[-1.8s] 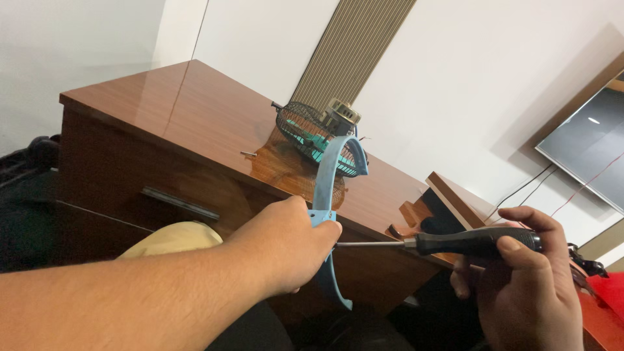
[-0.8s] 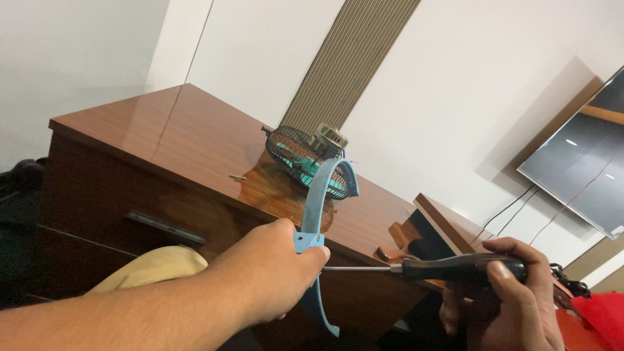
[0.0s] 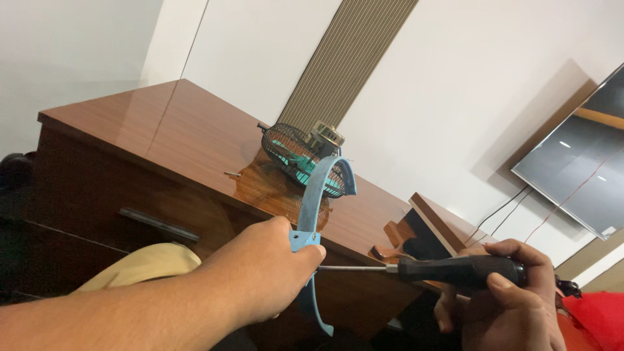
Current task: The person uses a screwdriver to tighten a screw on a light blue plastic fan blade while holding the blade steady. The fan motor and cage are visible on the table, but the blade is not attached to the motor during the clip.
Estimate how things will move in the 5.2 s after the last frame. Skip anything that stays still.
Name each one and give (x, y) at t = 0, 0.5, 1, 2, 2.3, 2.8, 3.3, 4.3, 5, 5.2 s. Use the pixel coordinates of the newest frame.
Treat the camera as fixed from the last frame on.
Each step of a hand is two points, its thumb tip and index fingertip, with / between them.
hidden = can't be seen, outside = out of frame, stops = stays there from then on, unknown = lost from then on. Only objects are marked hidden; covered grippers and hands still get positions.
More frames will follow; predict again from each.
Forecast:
light blue curved plastic fan part: (304, 239) (303, 236) (300, 238) (303, 237) (303, 234) (299, 229) (298, 228) stops
black-handled screwdriver: (422, 269) (416, 266) (412, 268) (418, 267) (419, 263) (415, 261) (412, 262) (407, 259) stops
left hand: (322, 246)/(296, 266) (320, 244)/(292, 263) (317, 246)/(291, 263) (319, 245)/(292, 261) (320, 242)/(296, 262) (319, 238)/(293, 257) (312, 241)/(289, 257) (306, 240)/(282, 251) stops
right hand: (493, 273)/(500, 243) (480, 273)/(487, 246) (482, 251)/(467, 251) (513, 255)/(479, 252) (490, 270)/(493, 238) (479, 252)/(473, 245) (488, 251)/(469, 250) (474, 262)/(469, 245) (485, 270)/(472, 249) (476, 251)/(456, 251)

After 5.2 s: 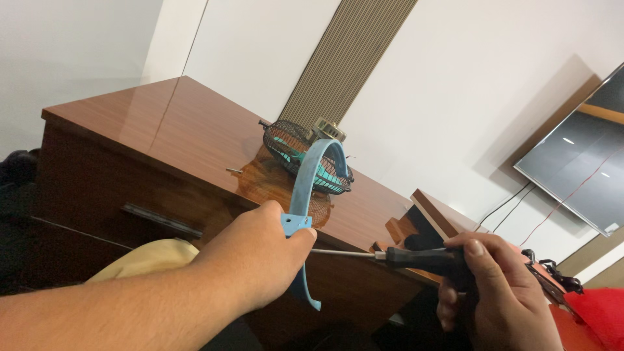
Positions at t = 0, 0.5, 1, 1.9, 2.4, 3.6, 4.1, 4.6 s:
light blue curved plastic fan part: (296, 222) (299, 224) (298, 224) (296, 226) (295, 224) (296, 222) (295, 218) (294, 204)
left hand: (305, 237)/(282, 248) (308, 235)/(284, 248) (305, 237)/(283, 249) (309, 236)/(283, 245) (306, 234)/(278, 243) (305, 232)/(279, 240) (305, 230)/(284, 240) (315, 212)/(293, 218)
right hand: (477, 247)/(457, 247) (488, 250)/(461, 242) (471, 263)/(469, 233) (466, 261)/(465, 245) (479, 253)/(450, 248) (471, 266)/(454, 251) (466, 271)/(480, 235) (486, 251)/(455, 248)

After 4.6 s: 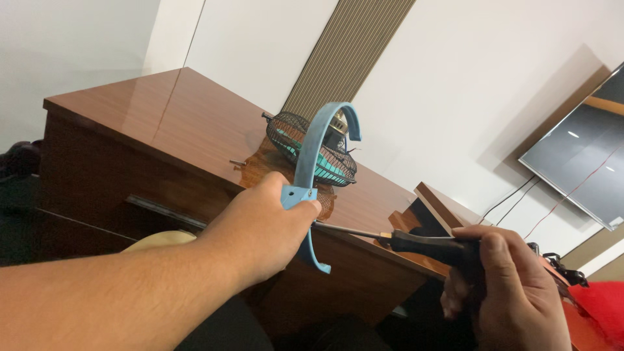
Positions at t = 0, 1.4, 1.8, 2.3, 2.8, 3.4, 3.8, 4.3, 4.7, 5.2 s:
light blue curved plastic fan part: (299, 195) (298, 181) (297, 179) (295, 176) (293, 177) (292, 175) (288, 164) (288, 164) (292, 169) (290, 171)
black-handled screwdriver: (411, 243) (406, 231) (406, 232) (399, 235) (395, 237) (389, 239) (383, 230) (388, 231) (392, 233) (393, 237)
left hand: (321, 203)/(298, 209) (308, 197)/(283, 190) (310, 193)/(280, 187) (305, 193)/(277, 185) (305, 193)/(276, 188) (303, 191)/(279, 180) (299, 176)/(290, 175) (300, 181)/(289, 185) (305, 182)/(294, 184) (302, 186)/(286, 192)
right hand: (494, 242)/(462, 240) (468, 258)/(467, 235) (467, 262)/(476, 231) (460, 259)/(455, 235) (460, 244)/(443, 234) (455, 247)/(430, 240) (450, 261)/(431, 235) (433, 273)/(437, 242) (460, 256)/(436, 238) (438, 271)/(453, 225)

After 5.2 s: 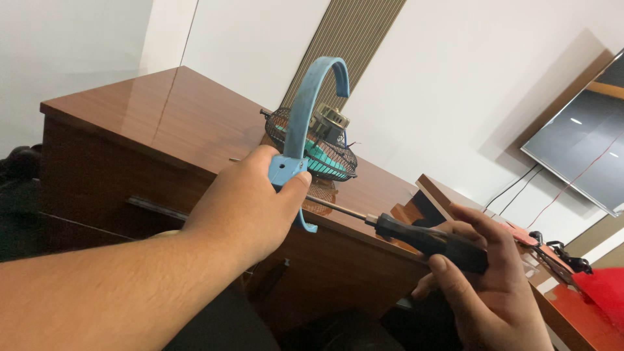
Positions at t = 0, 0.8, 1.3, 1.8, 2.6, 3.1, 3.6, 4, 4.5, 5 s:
light blue curved plastic fan part: (290, 168) (299, 173) (309, 182) (303, 173) (291, 165) (255, 140) (275, 144) (299, 165) (308, 173) (306, 171)
black-handled screwdriver: (395, 230) (405, 227) (430, 239) (416, 235) (398, 230) (392, 221) (395, 219) (402, 213) stops
left hand: (303, 181)/(287, 189) (313, 183)/(294, 191) (320, 194)/(298, 211) (316, 185)/(296, 197) (305, 172)/(282, 167) (270, 138)/(253, 143) (270, 126)/(267, 142) (294, 171)/(290, 150) (302, 173)/(295, 156) (304, 176)/(295, 157)
right hand: (441, 263)/(455, 216) (480, 246)/(462, 215) (495, 270)/(522, 220) (517, 238)/(475, 238) (453, 260)/(457, 225) (443, 255)/(445, 232) (453, 257)/(455, 228) (456, 257)/(468, 221) (459, 254)/(471, 222) (456, 255)/(466, 223)

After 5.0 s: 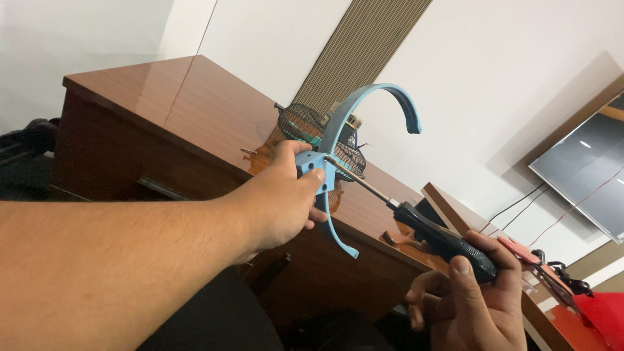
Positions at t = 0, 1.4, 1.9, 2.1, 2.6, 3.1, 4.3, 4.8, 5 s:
left hand: (318, 170)/(309, 151) (316, 174)/(293, 167) (318, 175)/(295, 150) (317, 175)/(297, 160) (314, 177)/(295, 159) stops
right hand: (463, 262)/(475, 232) (453, 262)/(463, 235) (456, 259)/(461, 234) (456, 260)/(464, 235) (460, 261)/(468, 234) stops

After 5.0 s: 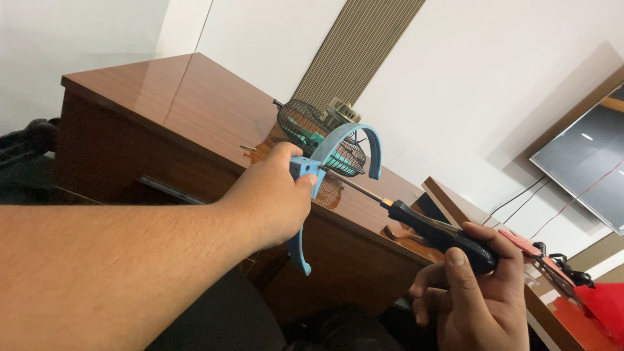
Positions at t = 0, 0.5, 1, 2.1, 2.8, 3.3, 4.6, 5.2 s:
light blue curved plastic fan part: (312, 169) (313, 169) (312, 169) (311, 167) (330, 179) (330, 180) (327, 180) (324, 172)
black-handled screwdriver: (409, 216) (413, 216) (409, 217) (405, 219) (452, 216) (452, 215) (444, 218) (439, 217)
left hand: (313, 177)/(295, 156) (313, 177)/(296, 157) (313, 176)/(296, 157) (313, 177)/(299, 147) (331, 190)/(317, 167) (335, 190)/(319, 170) (327, 191)/(314, 171) (323, 187)/(310, 159)
right hand: (460, 256)/(471, 229) (465, 253)/(474, 228) (460, 255)/(469, 228) (469, 238)/(445, 229) (516, 246)/(550, 212) (515, 248)/(543, 218) (507, 246)/(514, 218) (509, 238)/(516, 211)

